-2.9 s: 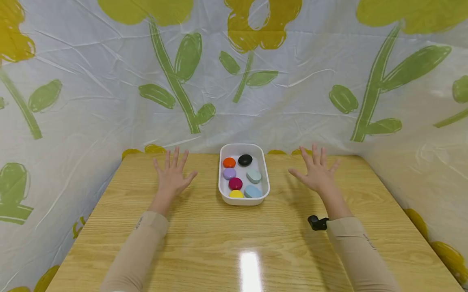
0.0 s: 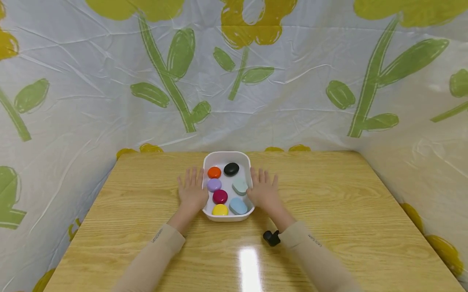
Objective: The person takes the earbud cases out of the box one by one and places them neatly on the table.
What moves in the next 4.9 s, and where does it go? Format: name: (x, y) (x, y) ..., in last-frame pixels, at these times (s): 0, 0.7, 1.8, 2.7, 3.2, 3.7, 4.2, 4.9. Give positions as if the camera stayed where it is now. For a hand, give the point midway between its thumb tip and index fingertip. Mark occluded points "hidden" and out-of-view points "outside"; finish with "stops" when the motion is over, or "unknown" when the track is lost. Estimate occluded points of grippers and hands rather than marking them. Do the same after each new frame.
white plastic box: (228, 186) (210, 207) (194, 230) (192, 226) stops
black earbud case: (231, 169) (231, 169) (231, 169) (231, 169) (198, 194) (196, 192) (197, 192) (205, 191)
left hand: (212, 177) (192, 199) (175, 220) unknown
right hand: (258, 177) (243, 197) unknown

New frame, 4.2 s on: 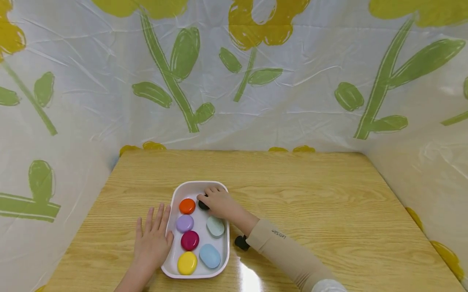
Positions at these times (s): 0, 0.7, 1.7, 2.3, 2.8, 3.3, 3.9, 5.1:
black earbud case: (206, 203) (214, 202) (246, 193) stops
right hand: (210, 206) (216, 201) (249, 194) (249, 195) (248, 195) (232, 189) (214, 215) (215, 233)

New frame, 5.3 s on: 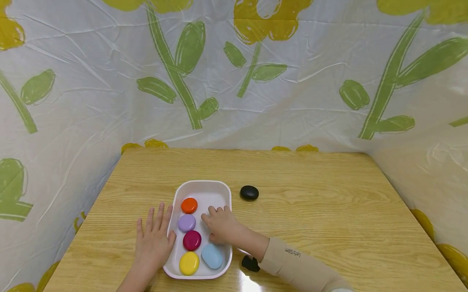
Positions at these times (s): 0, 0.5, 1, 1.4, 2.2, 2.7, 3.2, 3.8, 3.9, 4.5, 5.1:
pale green earbud case: hidden hidden (240, 195) (265, 192) (272, 197) stops
right hand: (215, 228) (215, 217) (243, 196) (268, 195) (276, 201) (276, 200) (257, 194) (222, 228) (218, 235) (213, 262) (212, 266)

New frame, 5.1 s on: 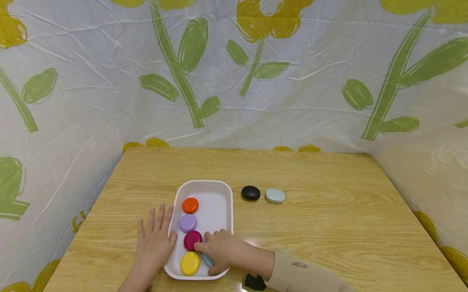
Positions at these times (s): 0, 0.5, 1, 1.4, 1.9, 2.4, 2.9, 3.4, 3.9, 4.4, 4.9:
light blue earbud case: (210, 259) (210, 257) (215, 229) (245, 201) (280, 186) (295, 194) stops
right hand: (211, 264) (212, 261) (219, 233) (249, 204) (284, 189) (301, 197) (302, 199) (302, 199) (288, 187) (245, 190) (208, 218)

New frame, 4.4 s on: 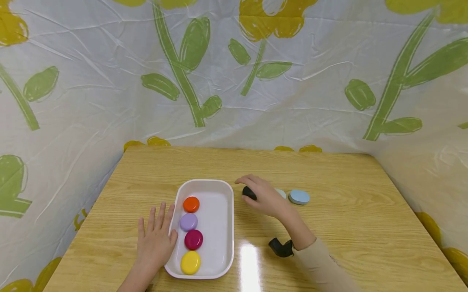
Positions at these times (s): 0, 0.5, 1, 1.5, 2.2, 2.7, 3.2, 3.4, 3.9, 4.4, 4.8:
magenta earbud case: (194, 239) (194, 239) (194, 239) (194, 241) (208, 220) (259, 192) (309, 190) (319, 195) (318, 198) stops
right hand: (246, 190) (209, 218) (202, 239) (200, 245) (212, 224) (262, 195) (312, 190) (322, 194) (322, 199) (321, 197) (291, 190)

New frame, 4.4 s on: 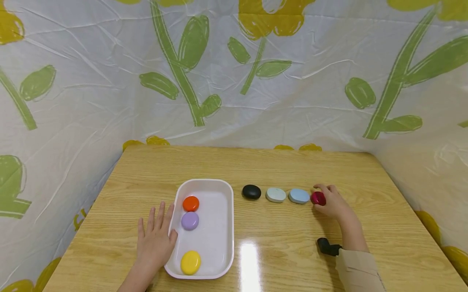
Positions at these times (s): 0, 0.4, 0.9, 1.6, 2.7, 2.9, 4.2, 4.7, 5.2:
yellow earbud case: (191, 262) (191, 262) (191, 262) (191, 262) (192, 261) (197, 247) (250, 209) stops
right hand: (321, 196) (291, 189) (228, 224) (203, 268) (199, 265) (203, 252) (253, 211) (254, 216) (251, 205)

